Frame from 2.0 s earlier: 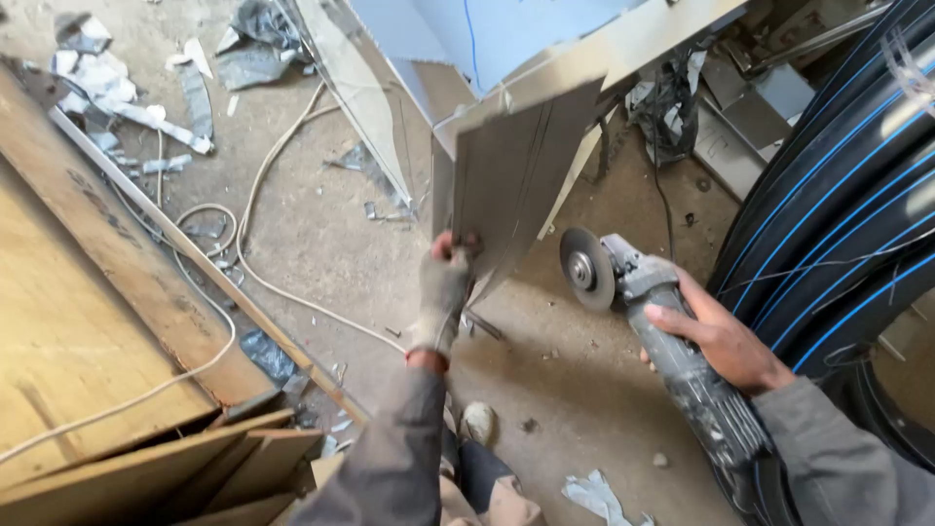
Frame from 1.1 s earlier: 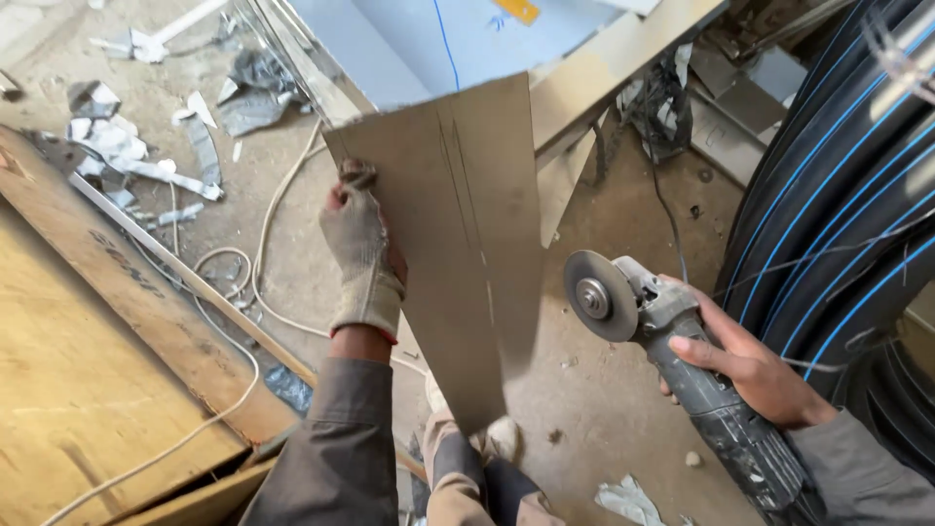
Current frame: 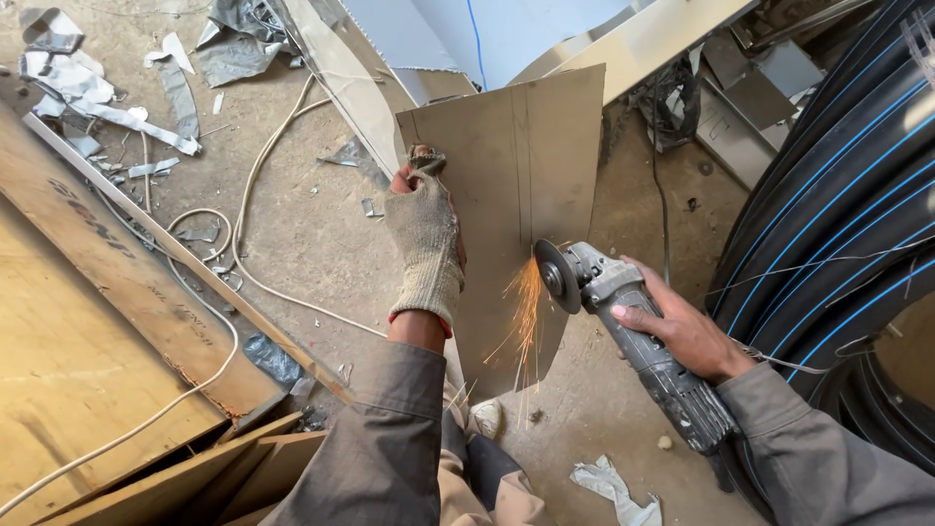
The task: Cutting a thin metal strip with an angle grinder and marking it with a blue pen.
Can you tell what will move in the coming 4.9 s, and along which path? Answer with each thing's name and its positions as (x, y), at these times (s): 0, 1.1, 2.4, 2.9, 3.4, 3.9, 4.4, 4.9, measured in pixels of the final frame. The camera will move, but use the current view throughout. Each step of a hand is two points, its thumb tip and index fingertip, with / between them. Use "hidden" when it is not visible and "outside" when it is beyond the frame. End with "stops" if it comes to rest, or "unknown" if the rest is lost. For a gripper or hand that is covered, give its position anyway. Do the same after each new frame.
angle grinder: (640, 336) (703, 388) (672, 357) (680, 349) (674, 344) (675, 334) (683, 332) (685, 330)
thin metal sheet strip: (504, 226) (563, 267) (591, 216) (593, 215) (595, 214) (582, 226) (597, 217) (594, 218)
left hand: (427, 173)/(427, 163) (497, 178)/(508, 174) (564, 115)/(568, 127) (570, 105)/(576, 113) (578, 110)/(581, 121) (561, 129)/(561, 132) (589, 109)/(592, 119) (577, 119)/(584, 128)
right hand: (614, 306)/(622, 260) (709, 362)/(708, 319) (674, 321)/(690, 286) (678, 311)/(690, 281) (670, 307)/(689, 283) (671, 301)/(691, 269) (683, 294)/(684, 268) (682, 293)/(687, 271)

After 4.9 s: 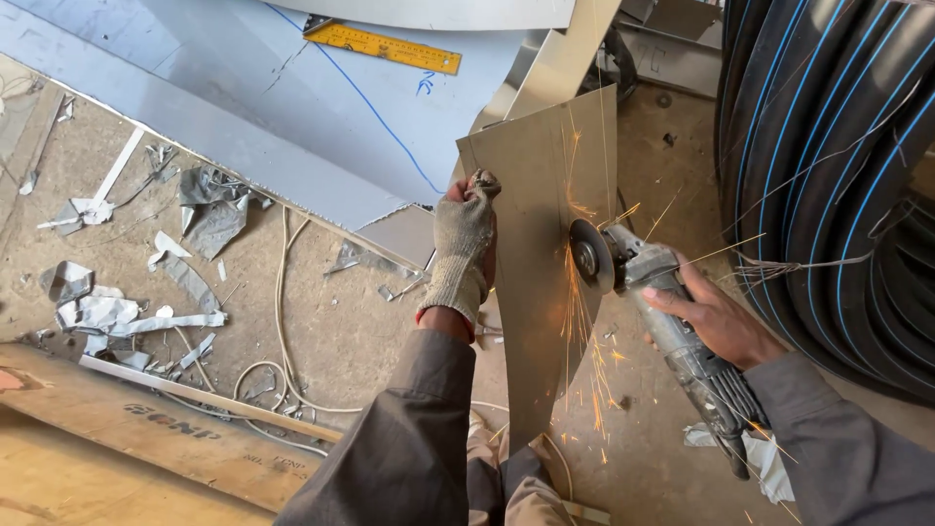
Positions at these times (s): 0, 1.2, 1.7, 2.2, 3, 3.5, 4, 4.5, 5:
angle grinder: (675, 321) (675, 311) (670, 310) (666, 296) (666, 297) (664, 297) (668, 296) (667, 273) (668, 269)
right hand: (652, 294)/(653, 256) (651, 284)/(664, 236) (642, 280)/(654, 236) (643, 266)/(653, 229) (642, 271)/(657, 219) (634, 258)/(656, 230) (643, 263)/(658, 225) (641, 239)/(648, 208) (644, 234)/(655, 204)

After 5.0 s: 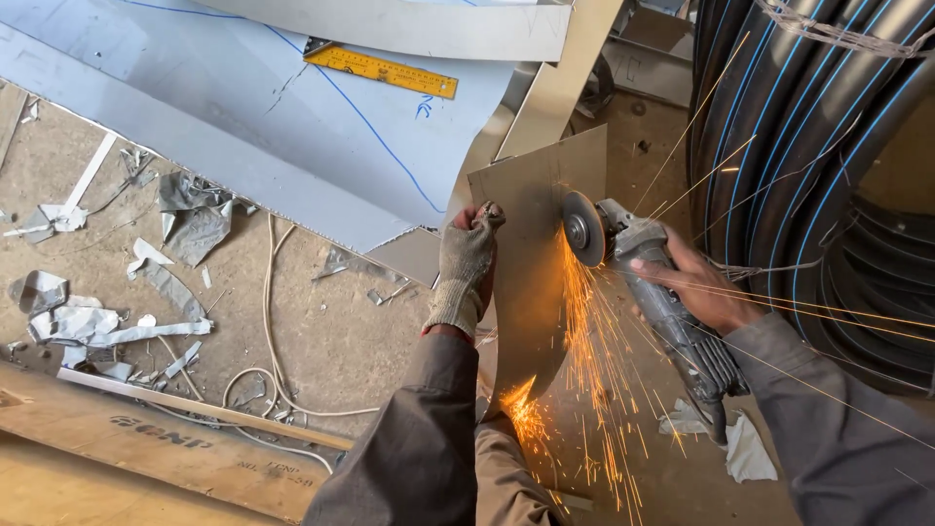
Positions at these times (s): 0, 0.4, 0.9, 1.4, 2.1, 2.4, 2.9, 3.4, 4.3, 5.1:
angle grinder: (660, 295) (662, 294) (655, 287) (647, 279) (671, 275) (670, 311) (663, 318) (665, 301) (665, 289) (665, 275)
right hand: (639, 264)/(647, 230) (644, 265)/(654, 224) (637, 257)/(648, 215) (628, 253)/(631, 212) (647, 242)/(645, 203) (647, 278)/(649, 234) (649, 281)/(649, 242) (647, 268)/(646, 229) (649, 261)/(649, 224) (648, 241)/(652, 203)

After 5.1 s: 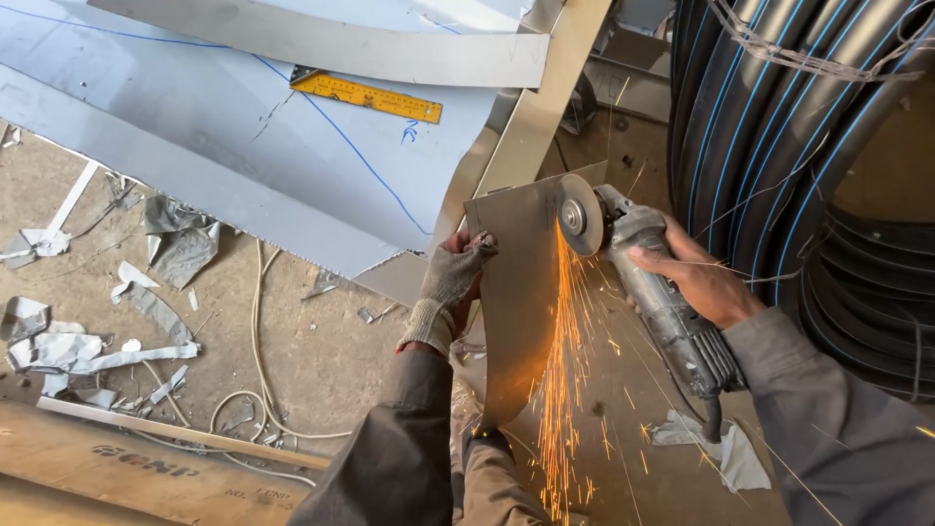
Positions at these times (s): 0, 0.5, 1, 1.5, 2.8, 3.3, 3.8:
angle grinder: (657, 286) (660, 286) (655, 285) (653, 280) (863, 363) (730, 315) (643, 382)
thin metal sheet strip: (520, 289) (524, 291) (522, 295) (523, 295) (284, 71) (169, 313) (370, 414)
left hand: (487, 234)/(498, 230) (492, 231)/(502, 232) (493, 240)/(500, 237) (493, 238)/(503, 238) (147, 244)/(153, 203) outside outside
right hand: (641, 254)/(644, 215) (641, 251)/(640, 217) (641, 251)/(637, 219) (637, 246)/(637, 209) (887, 332)/(857, 301) (746, 291)/(699, 267) (628, 358)/(599, 323)

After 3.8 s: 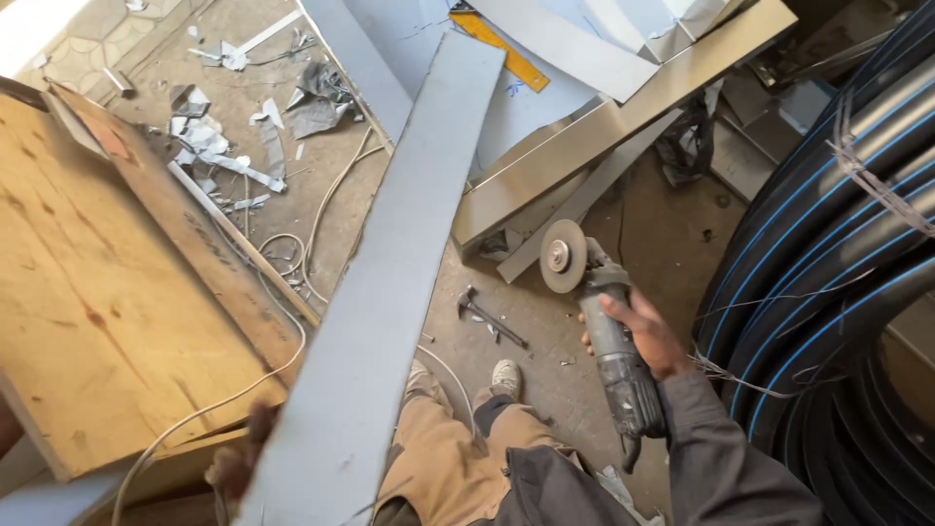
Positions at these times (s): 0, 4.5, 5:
angle grinder: (609, 336) (588, 331) (578, 359)
thin metal sheet strip: (383, 285) hidden (448, 265)
right hand: (605, 301)/(599, 280) (564, 355)/(607, 303) (558, 389)/(607, 328)

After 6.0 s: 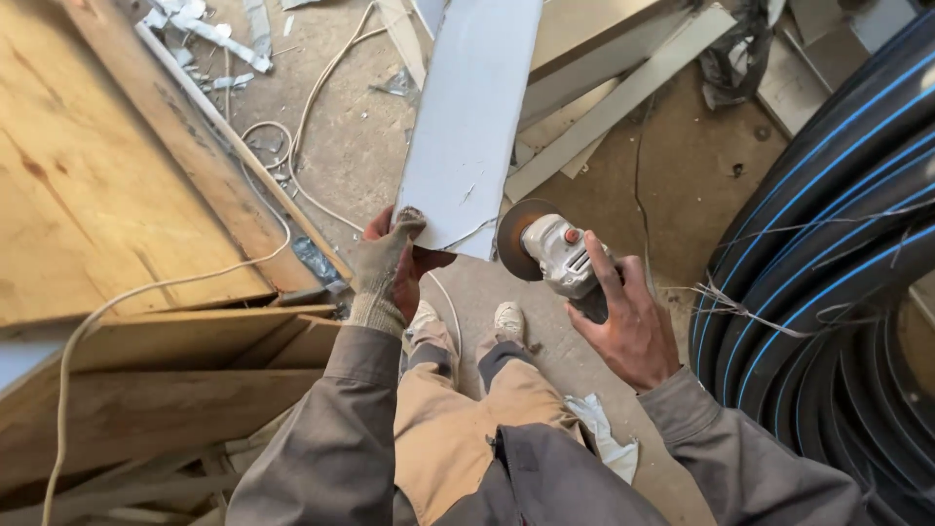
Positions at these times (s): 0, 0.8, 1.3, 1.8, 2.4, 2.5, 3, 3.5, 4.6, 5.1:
angle grinder: (573, 272) (548, 227) (546, 219) (529, 239) (535, 181) (539, 169) (501, 245) (532, 165) (505, 263) (521, 211)
thin metal sheet strip: (475, 102) (459, 107) (446, 126) (442, 149) (430, 162) (429, 158) (420, 166) (418, 178) (413, 198) (412, 213)
left hand: (413, 212)/(415, 198) (389, 213)/(398, 200) (373, 250)/(382, 234) (358, 295)/(363, 265) (334, 334)/(347, 295) (332, 334)/(348, 298) (313, 342)/(333, 331) (300, 377)/(322, 359) (299, 387)/(304, 397) (297, 415)/(306, 425)
right hand: (570, 312)/(592, 232) (551, 268)/(556, 189) (553, 263)/(559, 186) (539, 276)/(530, 209) (547, 222)/(538, 150) (548, 213)/(545, 136) (518, 279)/(503, 219) (544, 203)/(533, 136) (518, 300)/(497, 238) (541, 245)/(515, 194)

